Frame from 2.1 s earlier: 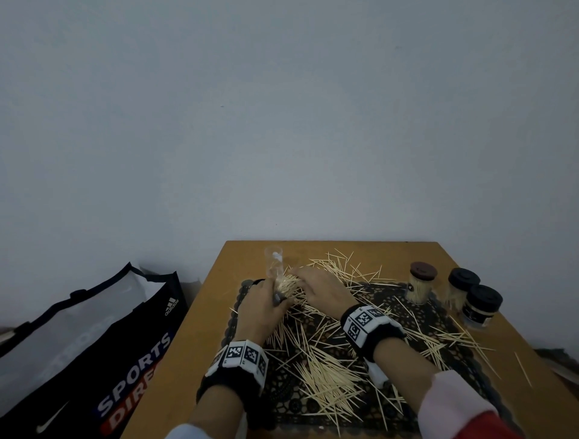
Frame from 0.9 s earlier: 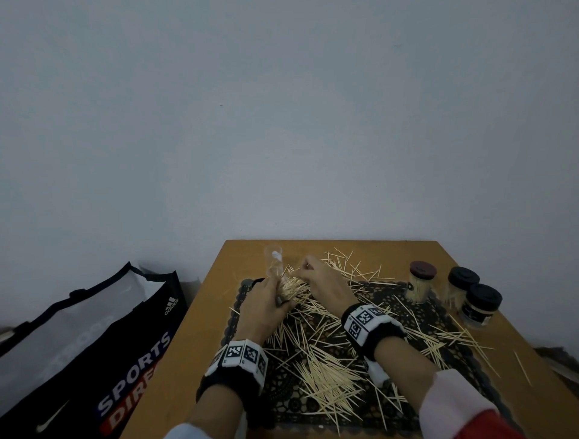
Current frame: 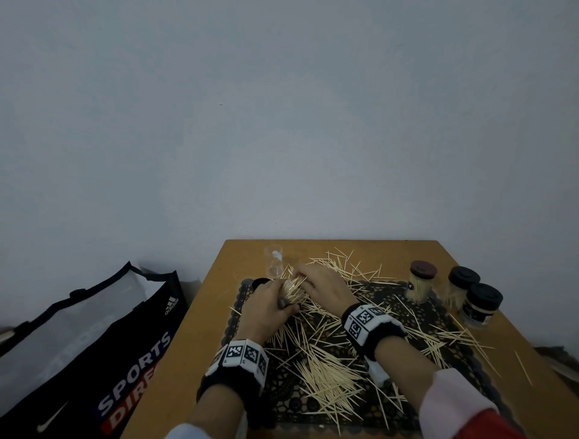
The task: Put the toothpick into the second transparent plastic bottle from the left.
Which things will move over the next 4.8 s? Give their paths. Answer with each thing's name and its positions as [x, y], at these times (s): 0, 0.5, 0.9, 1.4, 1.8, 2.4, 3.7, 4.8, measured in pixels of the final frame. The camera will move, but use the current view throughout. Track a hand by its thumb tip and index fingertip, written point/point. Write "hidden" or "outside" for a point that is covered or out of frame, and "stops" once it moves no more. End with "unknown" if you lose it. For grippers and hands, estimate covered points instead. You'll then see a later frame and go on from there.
open clear plastic toothpick bottle: [289, 293] [287, 292] [287, 289] [287, 288] [289, 292] [291, 292] [285, 283] [278, 284]
left hand: [300, 304]/[288, 283] [299, 302]/[287, 285] [300, 296]/[283, 293] [300, 296]/[284, 286] [303, 302]/[290, 285] [306, 302]/[291, 289] [286, 302]/[274, 269] [273, 294]/[268, 277]
right hand: [304, 280]/[295, 277] [307, 281]/[296, 277] [301, 275]/[287, 267] [301, 276]/[286, 268] [298, 276]/[293, 272] [294, 280]/[289, 270] [291, 296]/[286, 272] [290, 298]/[296, 273]

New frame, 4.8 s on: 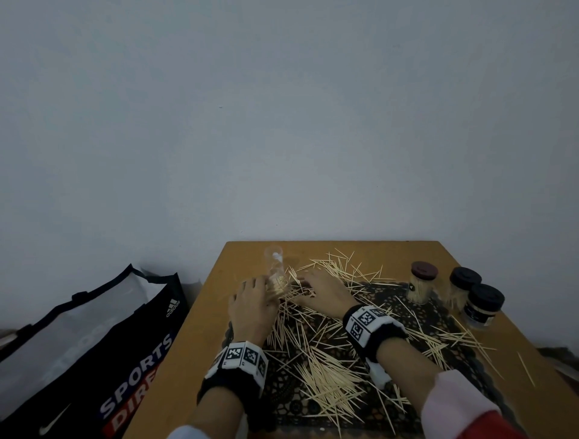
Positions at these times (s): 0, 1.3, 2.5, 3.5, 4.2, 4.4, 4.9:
open clear plastic toothpick bottle: [279, 286] [278, 291] [287, 295] [287, 294] [290, 295] [290, 295] [287, 291]
small bunch of toothpicks: [302, 300] [305, 300] [297, 286] [295, 285] [299, 286] [299, 286] [295, 284]
left hand: [274, 295]/[268, 279] [277, 298]/[271, 285] [285, 303]/[279, 282] [291, 305]/[280, 285] [298, 308]/[286, 286] [298, 308]/[285, 286] [295, 302]/[282, 284]
right hand: [290, 300]/[296, 275] [312, 309]/[322, 309] [303, 283]/[301, 284] [300, 286]/[293, 282] [310, 281]/[300, 279] [308, 281]/[298, 278] [302, 275]/[295, 273]

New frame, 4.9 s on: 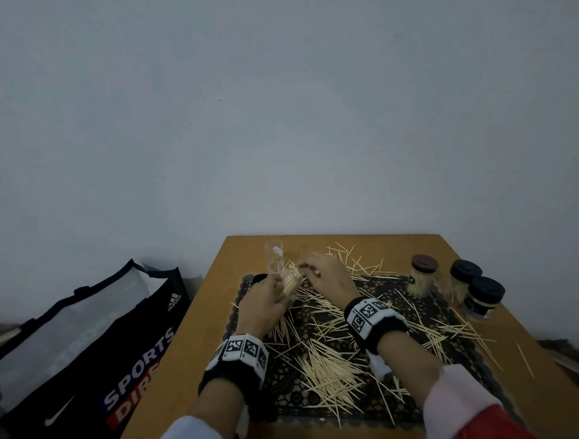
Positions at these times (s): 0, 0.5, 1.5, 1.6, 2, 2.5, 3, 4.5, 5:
small bunch of toothpicks: hidden hidden hidden hidden hidden hidden [314, 298] [314, 274] [312, 279]
right hand: [302, 269]/[296, 267] [302, 270]/[294, 270] [309, 275]/[291, 250] [306, 278]/[286, 251] [311, 272]/[290, 262] [313, 272]/[301, 253] [315, 317]/[325, 294] [317, 279]/[323, 286] [321, 282]/[326, 290]

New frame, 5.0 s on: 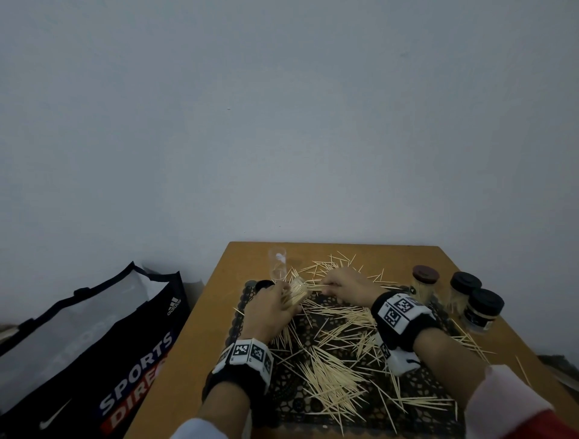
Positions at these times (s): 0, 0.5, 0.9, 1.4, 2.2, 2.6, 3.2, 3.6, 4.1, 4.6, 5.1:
small bunch of toothpicks: [315, 287] [307, 289] [305, 288] [310, 288] [307, 282] [304, 283] hidden hidden hidden hidden hidden
left hand: [302, 303]/[289, 284] [303, 304]/[292, 284] [304, 303]/[292, 283] [308, 306]/[297, 286] [308, 301]/[294, 281] [310, 301]/[295, 281] [304, 297]/[289, 285] [299, 304]/[286, 268] [304, 310]/[297, 278] [306, 310]/[295, 286] [306, 310]/[296, 287]
right hand: [324, 290]/[329, 298] [315, 284]/[317, 287] [313, 281]/[304, 279] [315, 289]/[308, 283] [313, 272]/[308, 269] [305, 277]/[304, 270] [293, 270]/[290, 258] [305, 294]/[301, 272] [306, 304]/[302, 280] [342, 330]/[332, 302] [335, 320]/[337, 314]

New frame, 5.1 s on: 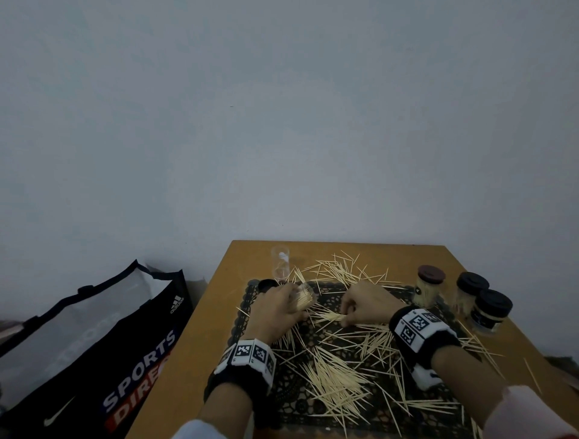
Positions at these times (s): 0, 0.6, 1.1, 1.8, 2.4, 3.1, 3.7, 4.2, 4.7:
open clear plastic toothpick bottle: [301, 298] [299, 299] [304, 301] [309, 308] [308, 310] [304, 302] [304, 304] stops
small bunch of toothpicks: [330, 317] [335, 300] [316, 293] [314, 302] hidden hidden hidden hidden hidden
small bunch of toothpicks: hidden hidden hidden hidden hidden hidden [359, 317] [352, 313] [340, 293]
left hand: [310, 310]/[299, 287] [306, 311]/[296, 287] [312, 315]/[303, 289] [318, 321]/[311, 296] [318, 322]/[309, 301] [315, 314]/[302, 289] [314, 318]/[301, 296] [314, 318]/[303, 295] [317, 320]/[306, 297]
right hand: [338, 320]/[341, 314] [335, 295]/[337, 295] [323, 289]/[323, 292] [317, 292]/[319, 293] [316, 293]/[306, 278] [345, 311]/[349, 289] [364, 334]/[373, 304] [364, 314]/[369, 314] [347, 290]/[349, 295]

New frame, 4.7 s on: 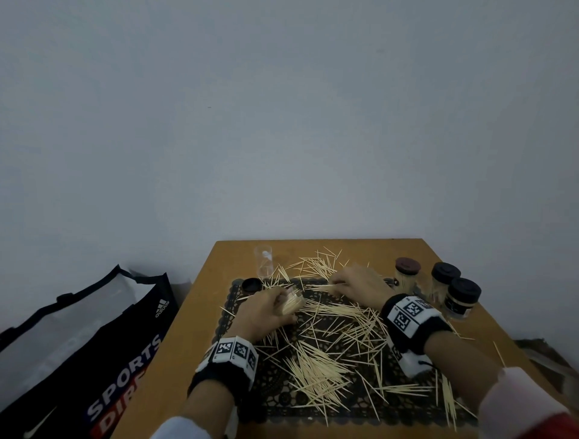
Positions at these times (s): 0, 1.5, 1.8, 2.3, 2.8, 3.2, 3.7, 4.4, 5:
open clear plastic toothpick bottle: [289, 303] [283, 290] [281, 290] [280, 289] [281, 292] [281, 293] [281, 294] [284, 294] [289, 292]
small bunch of toothpicks: [321, 288] [287, 283] hidden hidden hidden hidden hidden hidden hidden
small bunch of toothpicks: hidden hidden hidden [302, 304] [301, 305] [301, 306] [302, 307] [300, 280] [294, 278]
left hand: [299, 315]/[289, 293] [296, 297]/[281, 285] [295, 297]/[281, 285] [291, 298]/[277, 284] [292, 299]/[276, 282] [292, 301]/[276, 282] [293, 302]/[276, 283] [294, 304]/[282, 284] [300, 302]/[286, 286]
right hand: [327, 284]/[330, 290] [297, 270]/[298, 253] [289, 281]/[283, 268] [297, 316]/[310, 292] [310, 306]/[312, 301] [309, 305]/[310, 298] [311, 305]/[310, 298] [306, 280]/[308, 279] [294, 274]/[296, 277]

